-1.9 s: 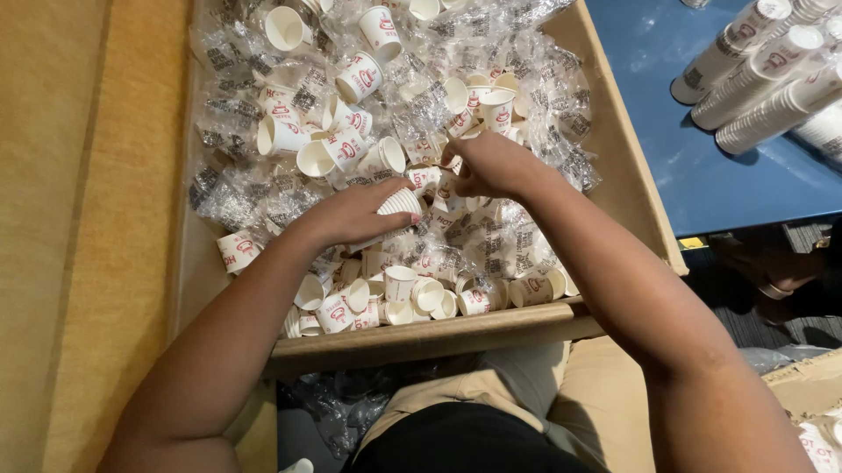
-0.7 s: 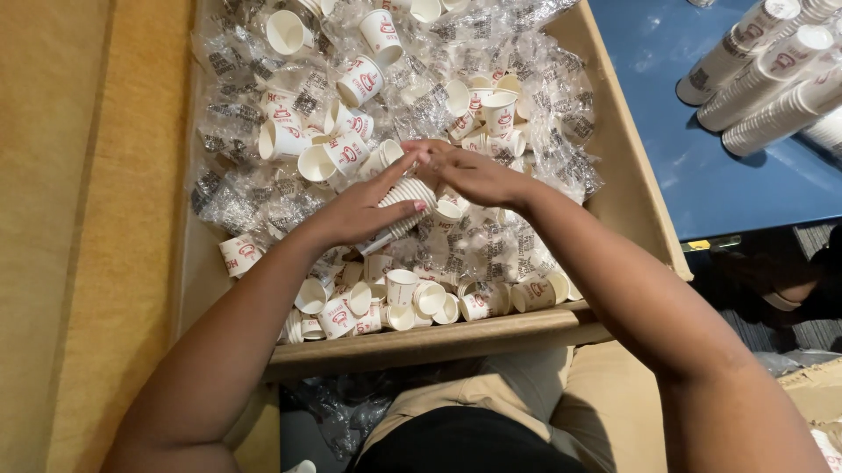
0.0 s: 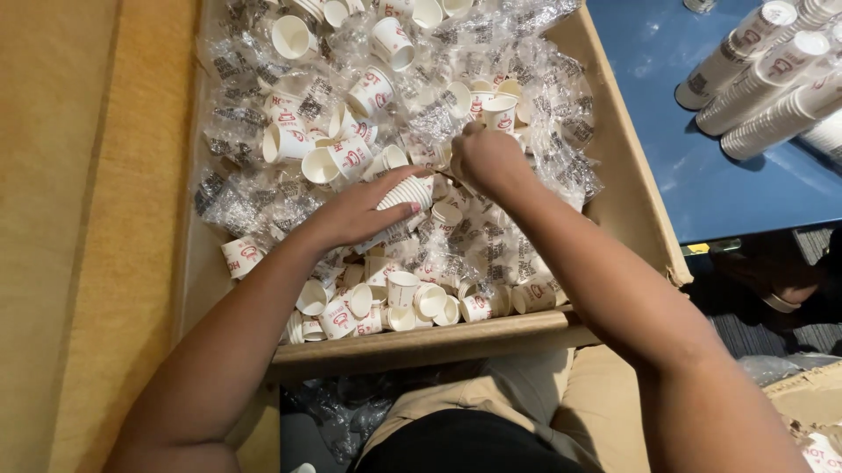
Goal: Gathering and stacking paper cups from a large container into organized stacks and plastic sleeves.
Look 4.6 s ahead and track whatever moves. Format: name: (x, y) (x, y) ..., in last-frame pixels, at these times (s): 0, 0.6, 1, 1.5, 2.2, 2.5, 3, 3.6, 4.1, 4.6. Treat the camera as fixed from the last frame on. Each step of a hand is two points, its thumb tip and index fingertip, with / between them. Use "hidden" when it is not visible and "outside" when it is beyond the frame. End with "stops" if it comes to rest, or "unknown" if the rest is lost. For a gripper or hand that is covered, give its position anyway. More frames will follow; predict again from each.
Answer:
tall stack of white paper cups: (397, 205) (396, 206) (395, 210) (398, 212) (398, 192) (407, 205) (409, 218) (394, 195) stops
left hand: (417, 210)/(424, 166) (411, 216)/(420, 172) (411, 218)/(421, 175) (423, 216)/(413, 145) (416, 195)/(417, 143) (422, 212)/(430, 165) (426, 240)/(445, 172) (409, 211)/(411, 158) (411, 209)/(419, 149) (420, 199)/(420, 131)
right hand: (464, 151)/(470, 154) (454, 198)/(445, 188) (459, 218)/(463, 209) (435, 157)/(434, 168) (430, 150)/(418, 171) (468, 174)/(455, 163) (429, 201)/(432, 170) (441, 206)/(458, 192) (446, 202)/(459, 180) (421, 143)/(431, 180)

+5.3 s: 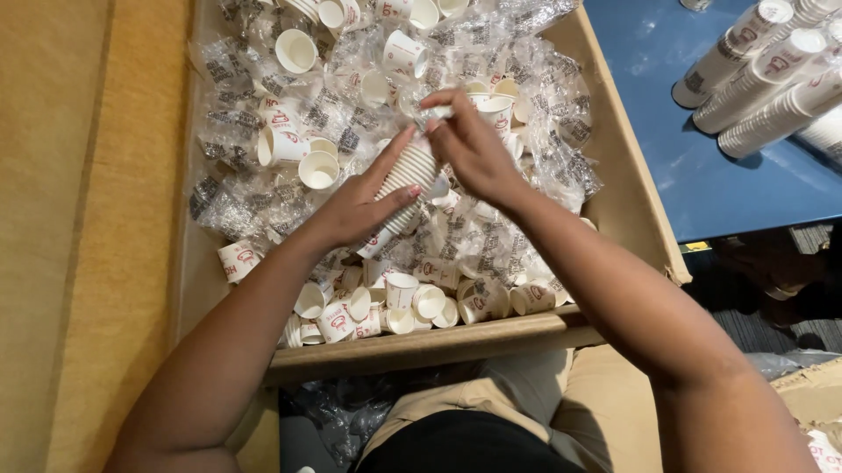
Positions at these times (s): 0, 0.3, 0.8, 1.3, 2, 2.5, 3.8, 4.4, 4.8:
tall stack of white paper cups: (401, 187) (392, 185) (399, 192) (400, 190) (403, 199) (396, 197) (420, 223) (757, 204) (727, 202)
left hand: (417, 188)/(407, 128) (404, 178)/(404, 124) (412, 191)/(412, 137) (413, 186)/(408, 125) (420, 200)/(417, 136) (415, 196)/(398, 131) (428, 213)/(430, 149) (526, 220)/(522, 219) (476, 303)/(516, 282)
right hand: (432, 128)/(422, 114) (435, 137)/(430, 121) (442, 137)/(439, 115) (427, 169)/(436, 166) (458, 110)/(465, 101) (429, 130)/(408, 121) (431, 262)/(456, 143) (750, 203)/(769, 180) (675, 227)/(759, 204)

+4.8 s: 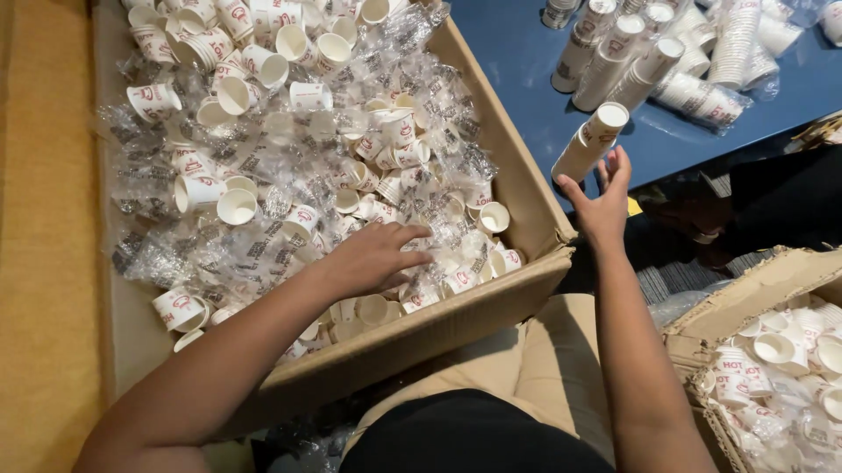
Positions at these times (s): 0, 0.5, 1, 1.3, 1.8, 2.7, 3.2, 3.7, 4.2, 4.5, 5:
tall stack of white paper cups: (588, 145) (588, 145) (588, 145) (588, 145) (604, 149) (587, 223) (611, 218) (612, 197) (702, 163) (657, 121) (666, 75)
clear printed plastic sleeve: (418, 256) (428, 253) (523, 247) (627, 119) (613, 127) (568, 219) (593, 216) (589, 203) (695, 160) (654, 119) (665, 75)
left hand: (406, 283)/(436, 253) (427, 238)/(426, 232) (539, 178)/(538, 180) (624, 95)/(621, 106) (571, 155)/(560, 152) (682, 146)/(684, 136) (681, 230)/(705, 173) (666, 127)/(667, 141) (547, 231)/(542, 186) (482, 301)/(484, 240) (474, 319)/(480, 262)
right hand: (560, 179)/(617, 145) (624, 236)/(647, 212) (593, 184)/(588, 168) (676, 115)/(676, 103) (615, 170)/(618, 160) (666, 159)/(686, 118) (704, 155)/(685, 151) (672, 206)/(705, 165) (659, 194)/(704, 164) (626, 150)/(669, 147) (633, 112)/(650, 120)

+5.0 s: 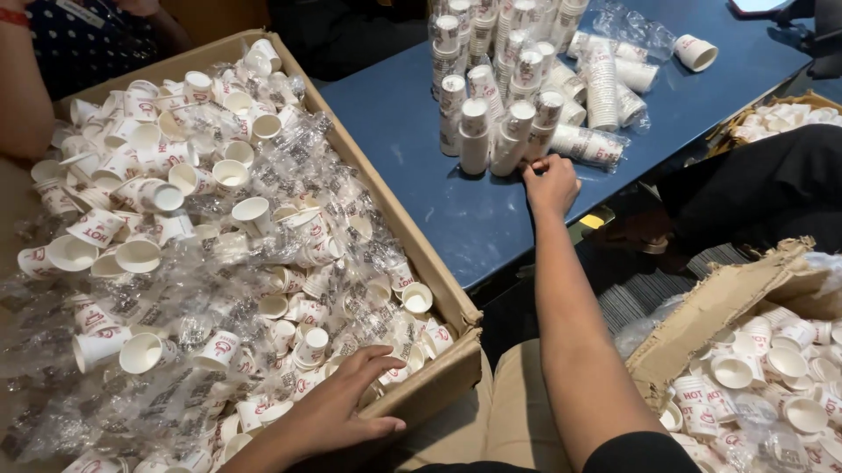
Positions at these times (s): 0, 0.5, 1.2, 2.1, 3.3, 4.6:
tall stack of white paper cups: (543, 127) (521, 124) stops
clear printed plastic sleeve: (543, 126) (521, 124) stops
short stack of white paper cups: hidden hidden hidden (214, 335) (176, 339) (166, 332)
left hand: (400, 428)/(401, 359) (385, 419)/(382, 353) (205, 336)/(209, 326) (235, 353)/(223, 312) (224, 340)/(169, 296) (206, 328)/(177, 307)
right hand: (523, 167)/(539, 171) (461, 200)/(468, 194) (304, 398)/(273, 387) (213, 322)/(204, 316) (171, 311)/(200, 323) (254, 337)/(261, 315)

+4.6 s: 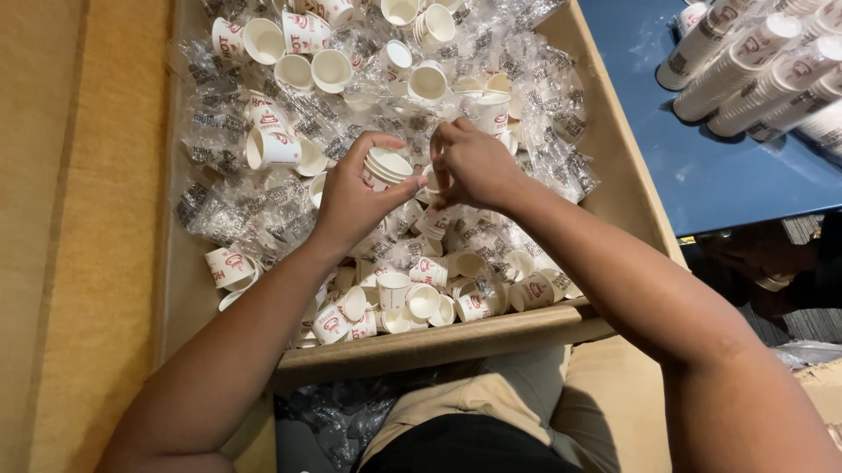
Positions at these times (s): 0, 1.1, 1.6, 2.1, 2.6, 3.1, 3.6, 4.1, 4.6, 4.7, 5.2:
short stack of white paper cups: (385, 171) (386, 167) (369, 157) (391, 166) (395, 172) (376, 160) (380, 160) (368, 155) (381, 170) (367, 155) (377, 163)
left hand: (423, 185)/(401, 151) (427, 182)/(391, 116) (414, 168)/(382, 133) (440, 181)/(413, 120) (432, 192)/(413, 113) (405, 159)/(380, 121) (415, 181)/(395, 119) (400, 158)/(378, 125) (411, 187)/(395, 139) (397, 167)/(377, 127) (409, 172)/(384, 132)
right hand: (437, 212)/(451, 194) (420, 148)/(408, 125) (420, 140)/(413, 122) (445, 145)/(443, 160) (405, 161)/(410, 173) (393, 187)/(384, 170) (402, 139)/(394, 157) (408, 182)/(413, 131) (388, 139)/(369, 116) (400, 127)/(388, 111) (446, 220)/(455, 212)

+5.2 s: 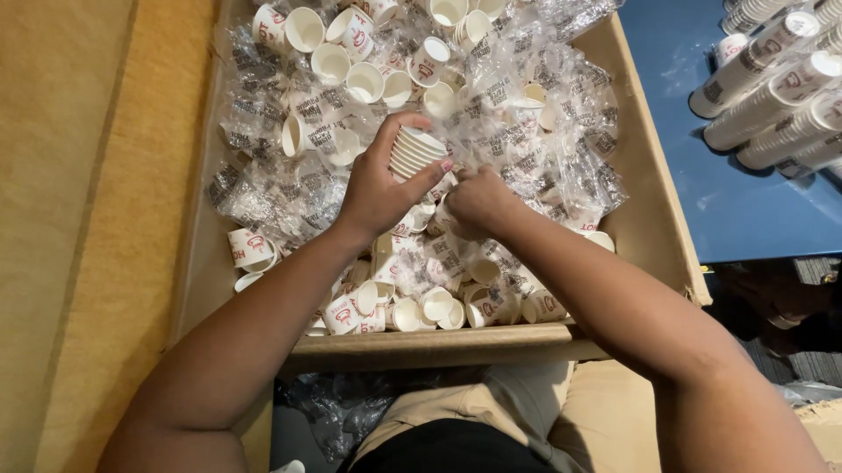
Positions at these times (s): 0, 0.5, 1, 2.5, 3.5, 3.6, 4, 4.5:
short stack of white paper cups: (414, 156) (423, 169) (417, 158) (410, 140) (414, 155) (423, 161) (428, 165) (420, 152)
left hand: (445, 169)/(425, 127) (451, 187)/(435, 141) (445, 173)/(414, 108) (434, 158)/(419, 100) (431, 145)/(425, 107) (432, 149)/(432, 116) (450, 161)/(446, 122) (445, 154)/(424, 86)
right hand: (466, 224)/(475, 218) (455, 182)/(471, 171) (442, 127)/(448, 148) (443, 114)/(424, 115) (434, 158)/(440, 133) (447, 214)/(450, 197) (433, 201)/(444, 173) (485, 92)/(475, 79)

